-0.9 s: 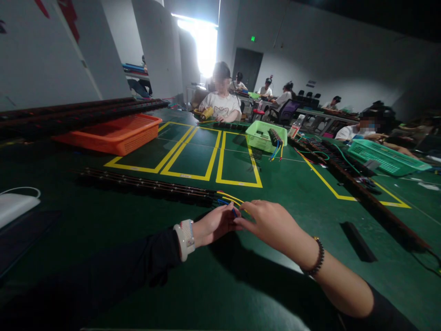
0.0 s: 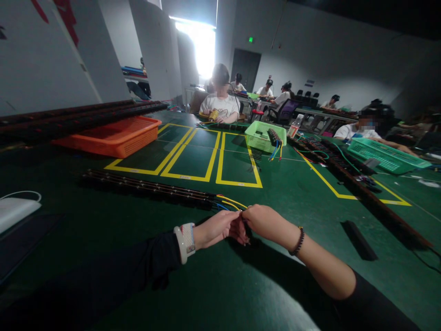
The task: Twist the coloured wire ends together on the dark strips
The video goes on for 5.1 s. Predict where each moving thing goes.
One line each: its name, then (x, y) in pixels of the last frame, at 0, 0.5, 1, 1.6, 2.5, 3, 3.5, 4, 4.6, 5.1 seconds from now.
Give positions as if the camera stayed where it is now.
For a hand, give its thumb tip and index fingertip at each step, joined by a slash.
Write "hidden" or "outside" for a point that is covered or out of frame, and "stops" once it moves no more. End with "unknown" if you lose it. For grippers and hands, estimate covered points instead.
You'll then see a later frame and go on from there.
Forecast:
left hand: (243, 213)/(246, 232) (245, 215)/(246, 233) (242, 208)/(247, 230) (235, 202)/(244, 212) unknown
right hand: (249, 219)/(246, 225) (236, 213)/(234, 207) (237, 210)/(235, 211) (240, 208)/(241, 213) (231, 205)/(230, 207) (235, 199)/(231, 200) (240, 218)/(245, 216) (246, 218)/(247, 218) (245, 218)/(243, 218) (247, 207)/(248, 213)

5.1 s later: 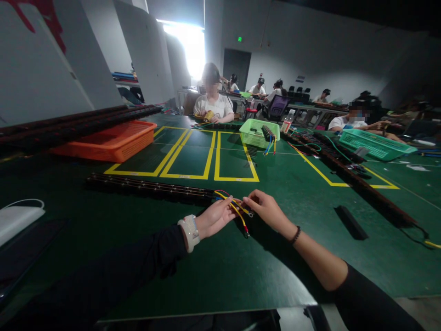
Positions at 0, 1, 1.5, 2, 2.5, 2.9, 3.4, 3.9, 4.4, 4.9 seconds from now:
right hand: (244, 200)/(246, 205) (242, 212)/(237, 207) (246, 222)/(232, 216) (245, 222)/(236, 220) (251, 197)/(246, 194) (247, 199)/(242, 195) (242, 225)/(235, 219) (245, 210)/(238, 209) (247, 202)/(243, 200) (240, 229)/(235, 212)

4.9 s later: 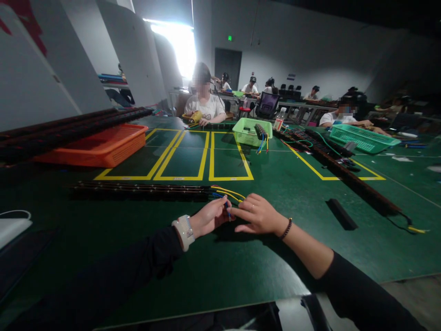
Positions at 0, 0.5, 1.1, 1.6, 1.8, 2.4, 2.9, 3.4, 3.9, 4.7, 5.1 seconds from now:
left hand: (228, 198)/(230, 204) (230, 198)/(236, 205) (235, 203)/(238, 212) (235, 204)/(239, 212) (235, 204)/(239, 212) (233, 199)/(242, 205) (230, 195)/(239, 198) (228, 197)/(232, 201) (230, 194)/(241, 195) (230, 195)/(241, 195) (230, 196)/(238, 201)
right hand: (234, 227)/(229, 210) (241, 204)/(236, 200) (237, 203)/(236, 198) (234, 203)/(232, 202) (235, 202)/(234, 202) (233, 199)/(232, 203) (238, 203)/(233, 199) (231, 209)/(228, 208) (230, 205)/(228, 206) (230, 206)/(224, 201) (234, 204)/(230, 204)

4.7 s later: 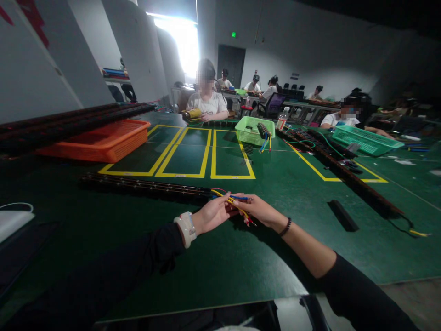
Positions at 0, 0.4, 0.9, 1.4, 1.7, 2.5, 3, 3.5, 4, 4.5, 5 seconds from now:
left hand: (233, 194)/(244, 194) (232, 195)/(241, 200) (233, 197)/(235, 200) (231, 196)/(236, 198) (229, 195)/(234, 197) (230, 197)/(231, 203) (230, 195)/(233, 203) (230, 194)/(234, 203) (230, 193)/(237, 199) (231, 195)/(233, 200) (231, 197)/(234, 203)
right hand: (233, 204)/(226, 200) (236, 203)/(233, 203) (234, 210)/(233, 202) (235, 219)/(238, 208) (236, 212)/(236, 208) (246, 192)/(242, 189) (238, 214)/(233, 201) (238, 214)/(233, 209) (241, 199)/(239, 200) (238, 204)/(236, 203) (242, 200)/(236, 197)

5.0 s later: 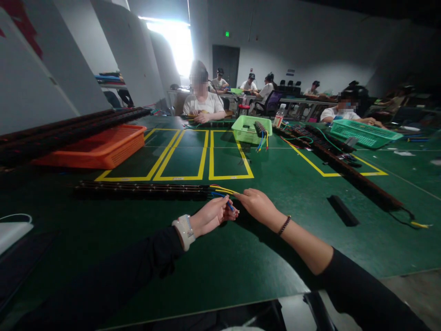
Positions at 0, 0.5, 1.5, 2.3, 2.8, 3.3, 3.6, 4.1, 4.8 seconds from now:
left hand: (229, 198)/(232, 203) (230, 198)/(232, 202) (243, 218)/(232, 214) (236, 201)/(241, 208) (231, 197)/(240, 202) (230, 196)/(237, 199) (228, 193)/(232, 199) (227, 195)/(235, 198) (228, 194)/(236, 195)
right hand: (240, 200)/(235, 197) (235, 218)/(229, 205) (237, 203)/(232, 198) (236, 198)/(230, 195) (232, 200)/(232, 199) (234, 199)/(235, 201) (234, 203)/(233, 204) (235, 197)/(235, 199) (230, 209)/(228, 207)

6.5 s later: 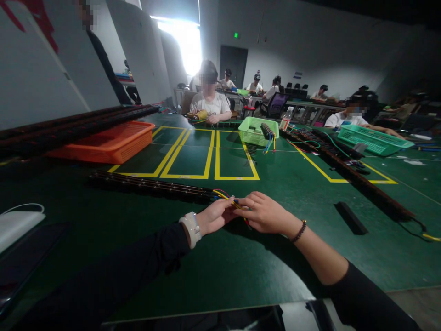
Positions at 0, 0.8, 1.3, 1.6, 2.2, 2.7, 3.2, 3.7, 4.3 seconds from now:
right hand: (247, 219)/(234, 214) (251, 192)/(246, 190) (248, 196)/(243, 193) (244, 218)/(239, 203) (244, 212)/(236, 210) (248, 196)/(241, 193) (242, 212)/(237, 200) (244, 206)/(237, 203) (244, 204)/(239, 206)

